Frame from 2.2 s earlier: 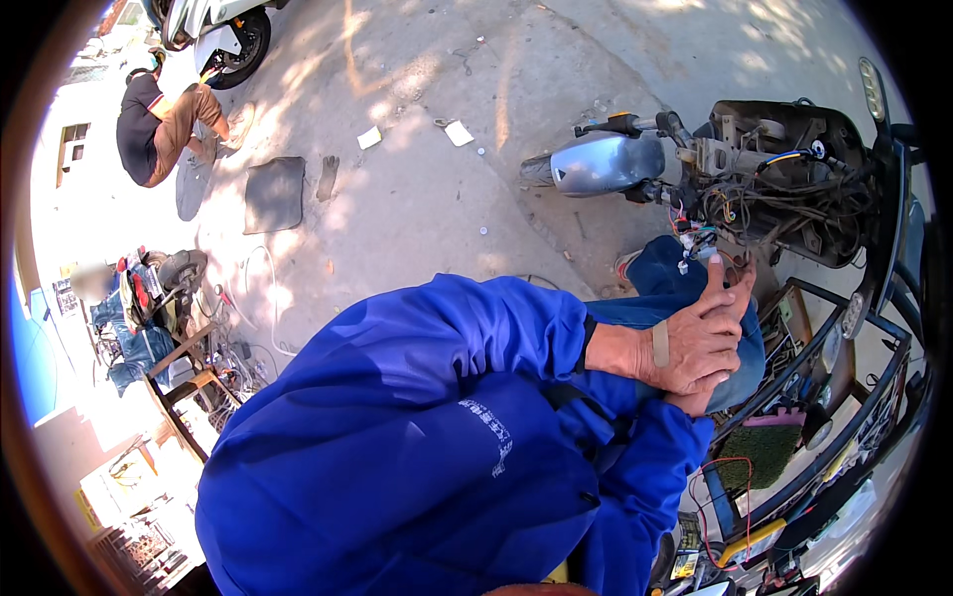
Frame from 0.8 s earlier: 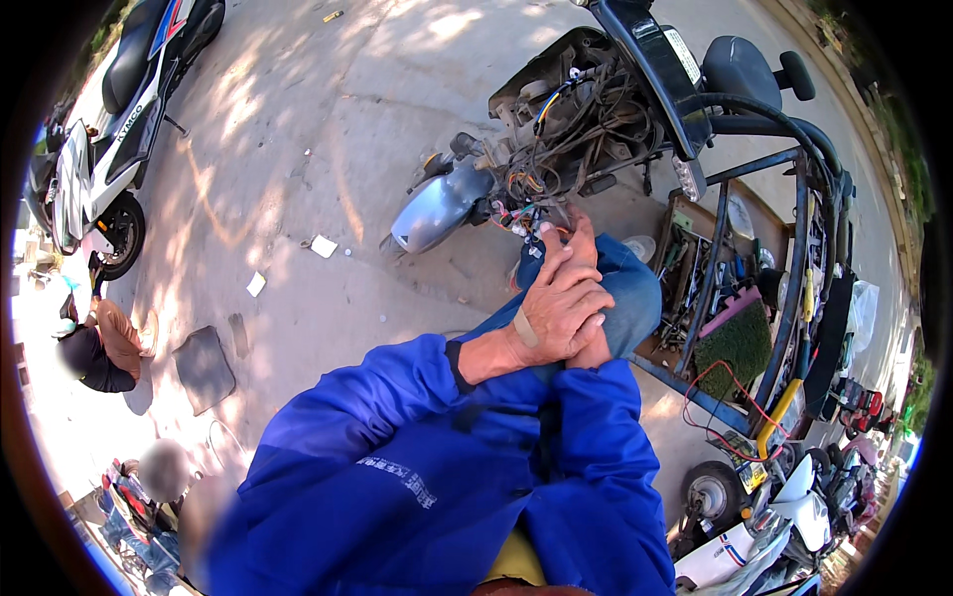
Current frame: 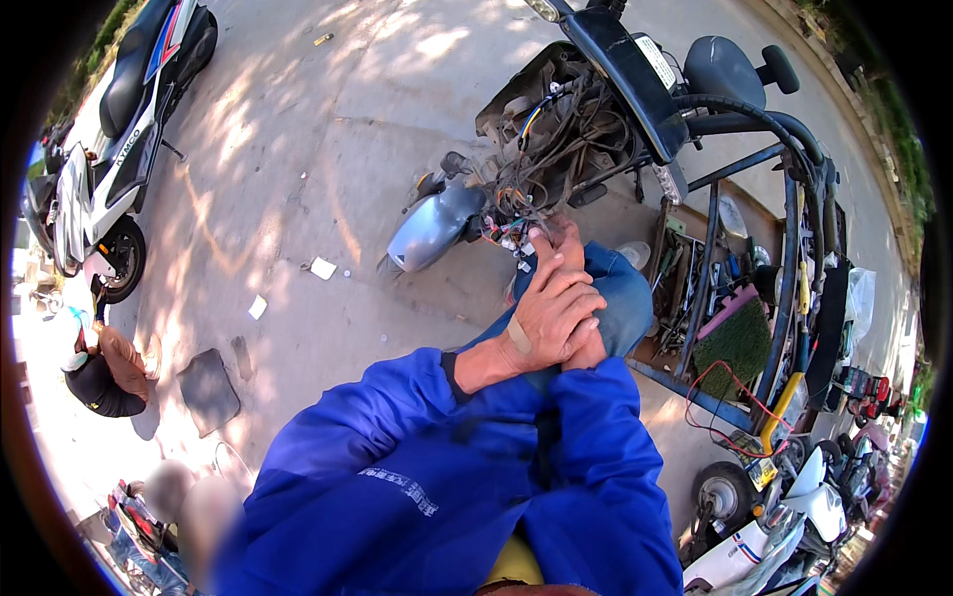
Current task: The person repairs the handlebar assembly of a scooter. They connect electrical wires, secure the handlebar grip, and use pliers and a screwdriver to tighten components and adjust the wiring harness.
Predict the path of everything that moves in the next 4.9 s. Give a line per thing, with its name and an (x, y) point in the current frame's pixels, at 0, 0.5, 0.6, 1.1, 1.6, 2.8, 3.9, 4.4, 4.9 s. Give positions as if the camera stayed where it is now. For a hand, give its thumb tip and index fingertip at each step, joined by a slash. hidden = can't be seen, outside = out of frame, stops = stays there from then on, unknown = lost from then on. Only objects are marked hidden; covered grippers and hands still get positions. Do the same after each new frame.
left hand: (590, 321)/(599, 304) (589, 319)/(591, 294) (566, 303)/(565, 274) (491, 254)/(481, 232) (479, 243)/(481, 235) (477, 241)/(483, 236) (475, 247)/(468, 232) (487, 253)/(485, 235) (493, 262)/(496, 239)
right hand: (533, 228)/(553, 214) (539, 231)/(550, 216) (546, 229)/(553, 215) (545, 226)/(547, 217) (538, 231)/(544, 219) (548, 230)/(546, 231) (536, 238)/(552, 220) (542, 223)/(550, 211) (552, 219)/(549, 214)

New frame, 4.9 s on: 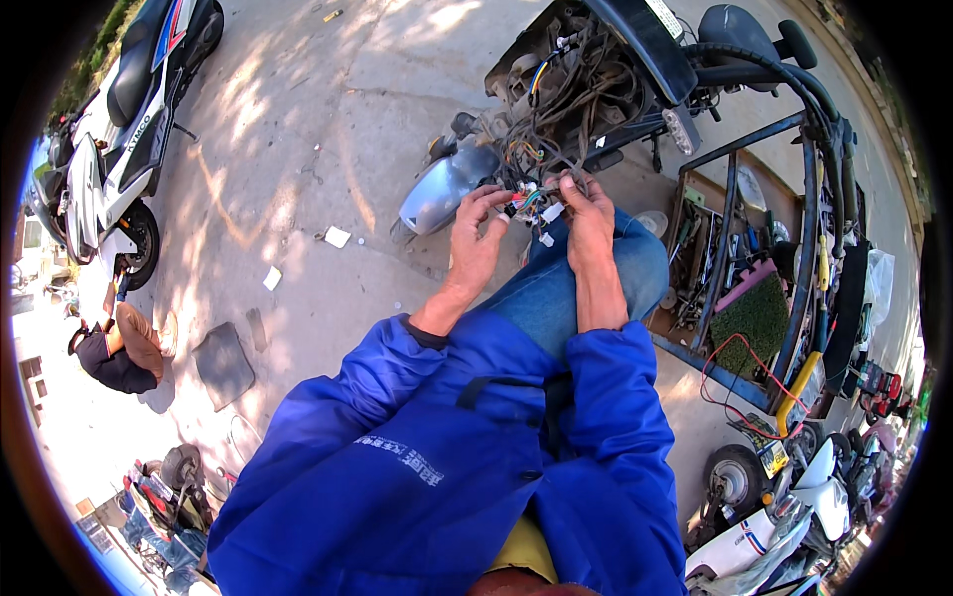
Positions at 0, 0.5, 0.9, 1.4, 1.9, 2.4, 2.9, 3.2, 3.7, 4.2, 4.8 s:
wiring harness with white connectors: (533, 204) (536, 204) (534, 202) (517, 199) (512, 200) (538, 203) stops
black scooter handlebar assembly with display panel: (645, 39) (645, 39) (645, 39) (645, 39) (645, 39) (645, 39) (641, 25) (635, 27) (635, 25) (616, 13) (633, 17)
left hand: (504, 220)/(507, 197) (514, 227)/(513, 205) (510, 221)/(503, 202) (508, 208)/(503, 191) (499, 206)/(491, 185) (544, 109)/(524, 72) (596, 51)/(596, 39) (610, 74)/(597, 53) (607, 79)/(596, 61) (622, 60)/(637, 44) (635, 69)/(641, 41)
right hand: (565, 177)/(562, 173) (569, 177)/(569, 172) (569, 178)/(578, 172) (532, 209)/(536, 189) (525, 210)/(525, 200) (596, 196)/(636, 169) (661, 87)/(700, 44) (655, 78)/(694, 41) (661, 79)/(695, 43) (634, 46)/(672, 9) (654, 57)/outside

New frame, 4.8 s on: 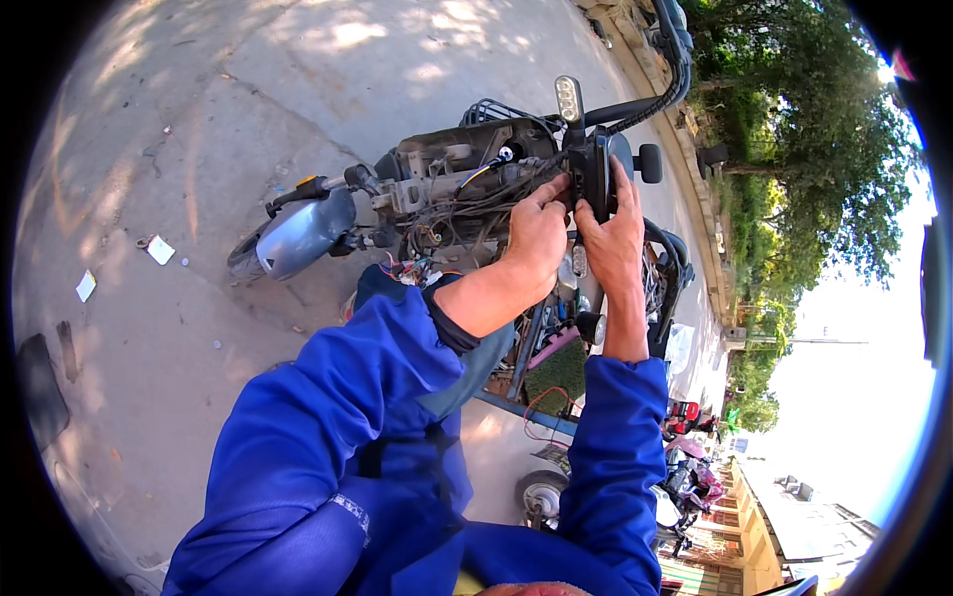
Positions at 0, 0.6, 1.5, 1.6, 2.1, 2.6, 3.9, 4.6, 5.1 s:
left hand: (566, 205)/(574, 179) (557, 204)/(566, 192) (565, 208)/(576, 198) (565, 210)/(578, 202) (569, 205)/(567, 195) (572, 201)/(570, 184) (559, 201)/(567, 194) (557, 176)/(572, 184) (557, 193)/(572, 194)
right hand: (584, 201)/(617, 160) (584, 205)/(618, 170) (584, 205)/(619, 171) (582, 212)/(618, 174) (587, 215)/(622, 171) (581, 217)/(616, 176) (584, 219)/(616, 180) (622, 251)/(613, 230) (582, 216)/(625, 180)

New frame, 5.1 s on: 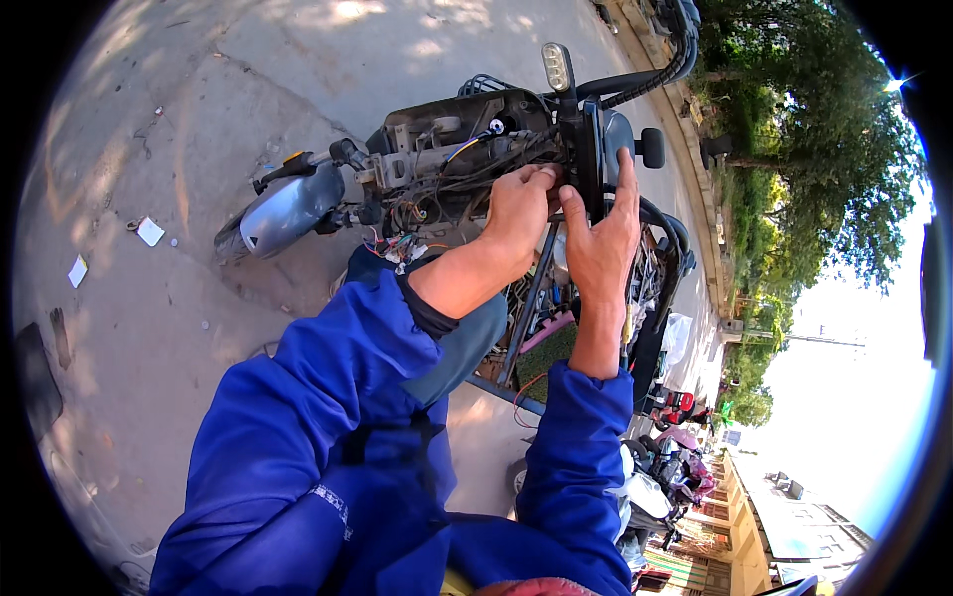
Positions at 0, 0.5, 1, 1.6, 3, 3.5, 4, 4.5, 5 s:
red and gray needle-nose pliers: hidden hidden hidden hidden hidden (702, 399) (712, 438) (545, 376) (518, 250)
left hand: (549, 169)/(566, 170) (557, 178)/(560, 168) (542, 155)/(536, 149) (511, 127)/(504, 124) (467, 123)/(467, 114) (491, 130)/(485, 119) (512, 137)/(508, 132) (534, 149)/(530, 140) (544, 168)/(552, 159)
right hand: (575, 193)/(623, 157) (575, 186)/(612, 151) (560, 242)/(623, 215) (630, 403)/(640, 400) (649, 382)/(648, 383) (695, 399)/(691, 411) (712, 439)/(704, 428) (563, 380)/(542, 381) (543, 254)/(515, 263)

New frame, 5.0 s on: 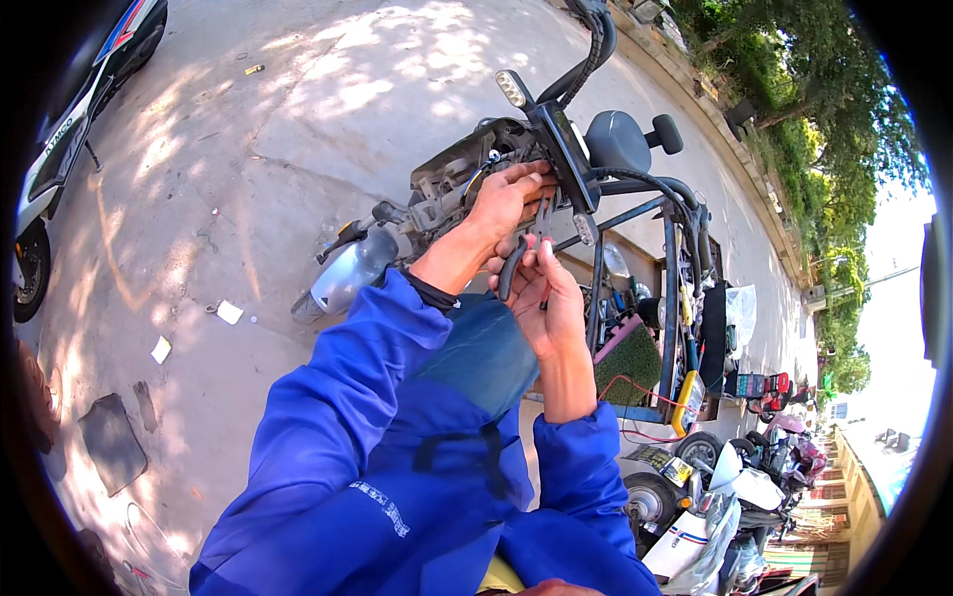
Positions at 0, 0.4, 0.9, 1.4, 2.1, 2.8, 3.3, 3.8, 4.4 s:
red and gray needle-nose pliers: (529, 246) (541, 225) (544, 218) (543, 218) (544, 221) (545, 213) (525, 227) (531, 244) (557, 239)
left hand: (539, 175)/(547, 166) (533, 173)/(553, 171) (534, 172)/(557, 170) (534, 173)/(555, 173) (529, 166)/(557, 171) (528, 165)/(556, 175) (523, 161)/(555, 175) (535, 173)/(551, 174) (531, 187)/(547, 174)
right hand: (552, 243)/(528, 257) (562, 222)/(542, 233) (571, 218)/(551, 228) (566, 207)/(554, 223) (567, 221)/(540, 240) (572, 209)/(549, 213) (545, 221)/(523, 238) (540, 248)/(530, 266) (571, 241)/(551, 252)

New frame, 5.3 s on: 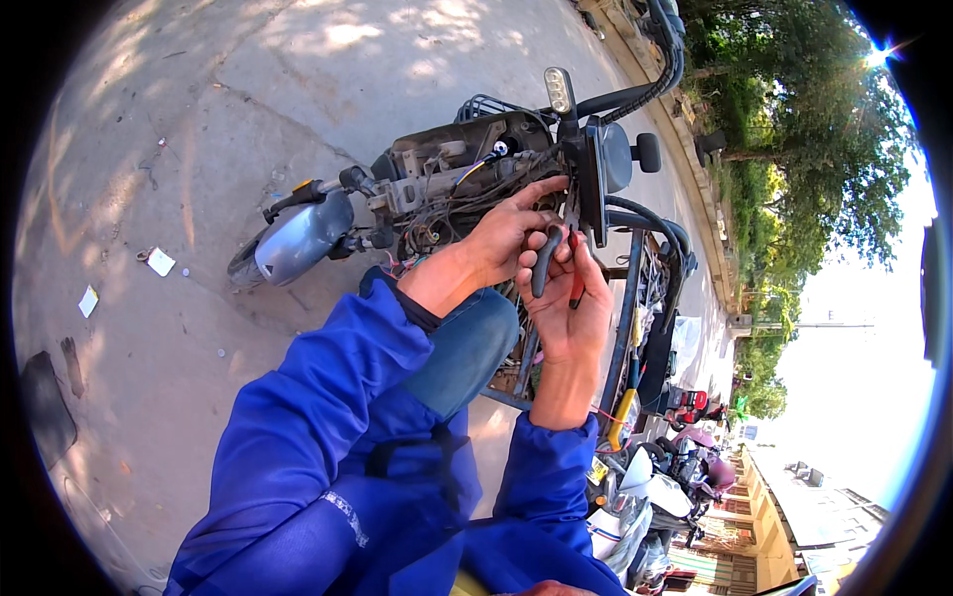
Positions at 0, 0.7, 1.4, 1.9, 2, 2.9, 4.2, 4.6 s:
black scooter handlebar assembly with display panel: (591, 179) (591, 179) (591, 179) (591, 179) (591, 179) (591, 179) (591, 177) (610, 166)
red and gray needle-nose pliers: (566, 235) (567, 231) (560, 236) (563, 239) (562, 239) (579, 291) (616, 235) (657, 211)
left hand: (552, 223)/(566, 185) (552, 228)/(560, 187) (548, 225)/(559, 186) (543, 209)/(561, 187) (541, 205)/(561, 188) (521, 191)/(533, 197) (600, 137)/(540, 136) (589, 111)/(542, 139)
right hand: (588, 245)/(565, 249) (589, 233)/(570, 244) (576, 246)/(556, 259) (575, 249)/(559, 258) (571, 250)/(558, 260) (564, 305)/(581, 298) (604, 227)/(602, 224) (641, 211)/(640, 207)

